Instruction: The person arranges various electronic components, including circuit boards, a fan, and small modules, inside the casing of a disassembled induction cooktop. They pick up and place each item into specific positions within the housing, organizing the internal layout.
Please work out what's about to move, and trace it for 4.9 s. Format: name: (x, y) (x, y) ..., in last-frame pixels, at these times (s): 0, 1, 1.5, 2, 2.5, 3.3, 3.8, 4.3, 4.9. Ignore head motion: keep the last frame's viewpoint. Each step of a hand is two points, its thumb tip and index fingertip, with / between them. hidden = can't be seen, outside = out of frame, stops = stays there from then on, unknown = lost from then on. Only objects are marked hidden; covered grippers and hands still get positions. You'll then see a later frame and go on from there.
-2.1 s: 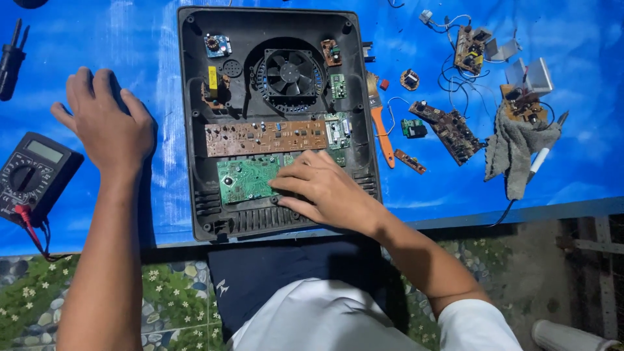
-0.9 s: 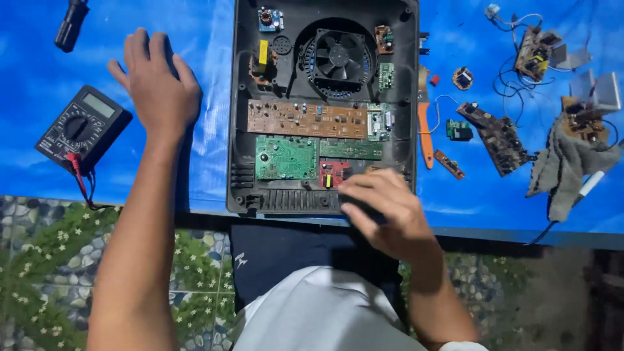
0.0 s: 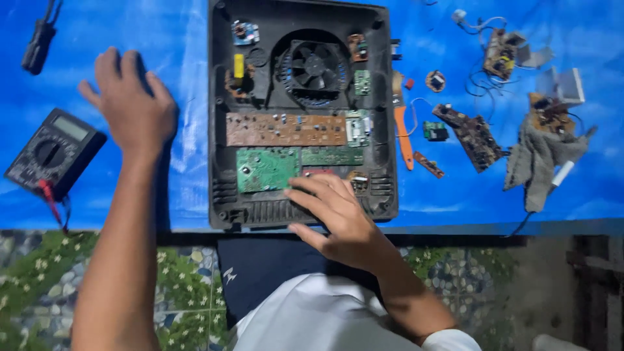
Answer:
small narrow brown circuit board: (428, 164) (438, 164) (438, 162) (432, 162) (428, 160) outside (298, 7) (292, 10) (292, 7)
left hand: (152, 77)/(138, 61) (152, 70)/(140, 53) (151, 70)/(139, 52) (148, 68)/(136, 51) (145, 71)/(129, 53) (129, 54)/(117, 35) (132, 52)/(120, 34) (128, 51)/(117, 33) (132, 58)/(112, 40)
right hand: (294, 231)/(286, 196) (447, 177)/(453, 168) (445, 176)/(453, 164) (440, 176)/(446, 167) (438, 176)/(445, 165) (325, 6)/outside (324, 12)/(311, 1) (332, 17)/(304, 1) (445, 68)/(454, 40)

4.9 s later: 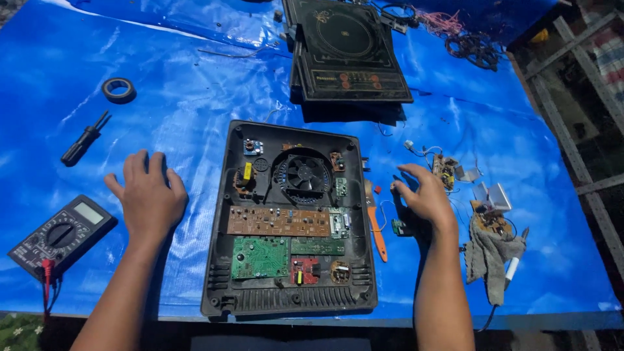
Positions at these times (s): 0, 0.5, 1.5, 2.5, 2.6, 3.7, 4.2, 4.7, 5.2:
right hand: (398, 186)/(402, 168) (402, 194)/(406, 176) (397, 191)/(400, 179) (396, 188)/(399, 178) (396, 188)/(400, 178) (431, 188)/(435, 180) (374, 209)/(368, 190) (388, 202)/(388, 191) (395, 205)/(394, 198)

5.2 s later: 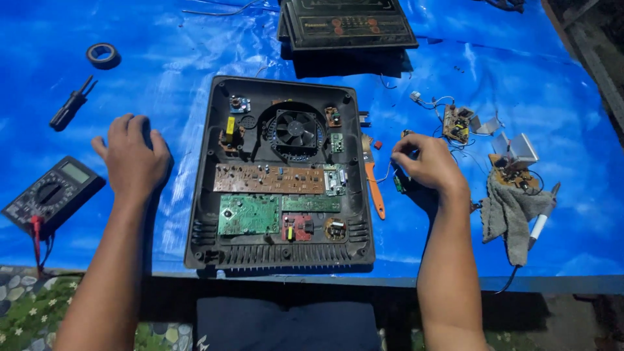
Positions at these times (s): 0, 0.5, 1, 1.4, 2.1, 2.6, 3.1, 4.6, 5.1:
short thin silvery wire: (392, 160) (389, 158) (338, 308) (362, 316) (342, 328) (369, 306) (302, 329) (275, 122) (267, 129)
left hand: (154, 134)/(143, 122) (145, 181)/(142, 154) (335, 305)/(347, 297) (358, 336)/outside (341, 344)/(355, 350) (316, 335)/(324, 348) (292, 331)/(295, 342) (191, 171)/(174, 132) (215, 169)/(220, 137)
right hand: (398, 159)/(398, 153) (392, 144)/(391, 140) (346, 290)/(344, 282) (373, 306)/(369, 297) (346, 331)/(342, 328) (377, 296)/(373, 293) (315, 340)/(310, 333) (291, 127)/(286, 122) (279, 130)/(275, 126)

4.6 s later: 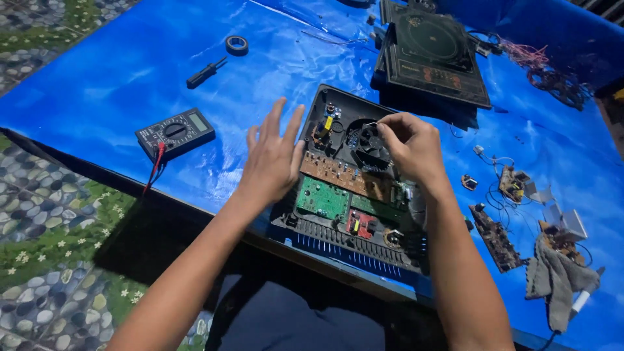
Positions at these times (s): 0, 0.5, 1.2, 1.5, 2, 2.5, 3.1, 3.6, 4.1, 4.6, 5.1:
brown circuit board with yellow capacitor: (323, 133) (323, 133) (323, 133) (323, 133) (330, 131) (331, 130) (335, 129) (336, 127) (332, 135) stops
short thin silvery wire: (371, 124) (360, 129) (355, 116) (348, 111) (350, 120) (359, 119) (359, 129) (382, 134) (413, 146) hidden hidden
left hand: (299, 140)/(302, 106) (299, 153)/(310, 131) (317, 139)/(312, 138) (311, 144)/(311, 128) (315, 146)/(319, 131) (314, 129)/(315, 113) (329, 125)/(330, 120) (331, 131)/(333, 124) (283, 141)/(287, 133) (269, 153)/(278, 156) (261, 159)/(261, 155)
right hand: (382, 130)/(379, 126) (369, 132)/(366, 128) (365, 117)/(360, 114) (365, 121)/(347, 106) (361, 120)/(351, 112) (376, 127)/(367, 116) (373, 132)/(366, 121) (394, 140)/(387, 130) (421, 151)/(420, 140) (510, 168)/(511, 161) (453, 199)/(453, 187)

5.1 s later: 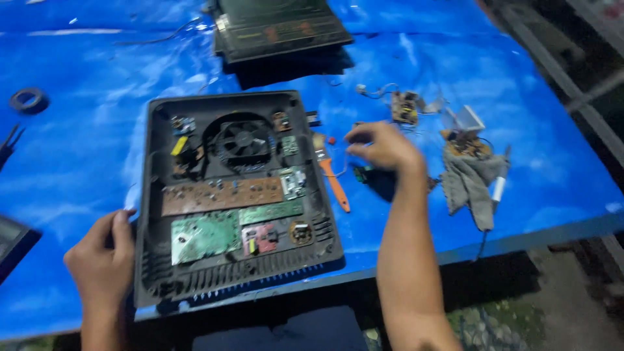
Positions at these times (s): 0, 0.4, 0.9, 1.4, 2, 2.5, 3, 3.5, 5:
long white wire: (344, 171) (335, 179) (406, 130) (441, 97) (360, 138) (281, 236) (243, 280) (305, 296) (290, 346)
left hand: (119, 219)/(120, 213) (124, 214)/(124, 208) (133, 216)/(134, 208) (102, 217)/(112, 207) (244, 202)/(226, 156) (282, 273)/(283, 240) (212, 263)/(211, 257) (297, 322)/(300, 314) (279, 334)/(285, 316)
right hand: (351, 154)/(349, 140) (339, 181)/(338, 174) (400, 145)/(411, 135) (450, 105)/(449, 104) (373, 150)/(366, 150) (307, 215)/(295, 211) (309, 271)/(302, 267) (308, 265)/(294, 258) (300, 291)/(279, 285)

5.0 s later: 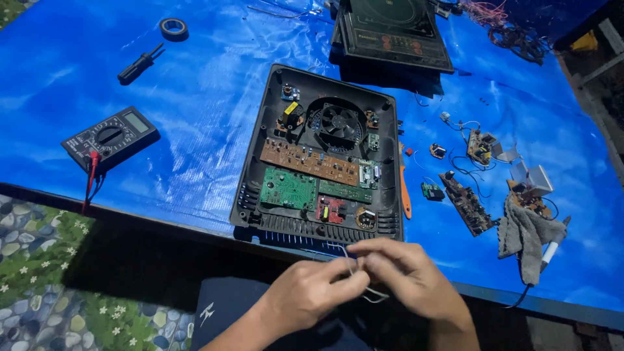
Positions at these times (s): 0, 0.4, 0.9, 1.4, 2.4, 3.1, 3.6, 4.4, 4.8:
long white wire: (371, 295) (388, 322) (356, 278) (328, 238) (323, 249) (322, 250) (323, 250) (326, 262) (346, 244)
left hand: (353, 288)/(364, 274) (358, 305)/(369, 298) (350, 294)/(342, 287) (325, 244)/(330, 271) (308, 263)/(306, 290) (306, 263)/(304, 291) (308, 263)/(304, 293) (315, 269)/(321, 280) (321, 274)/(320, 289)
right hand: (370, 263)/(352, 252) (360, 295)/(356, 287) (395, 205)/(395, 194) (336, 249)/(335, 237) (362, 187)/(360, 174) (353, 180)/(356, 165) (319, 192)/(316, 175) (338, 269)/(333, 256) (378, 225)/(372, 215)

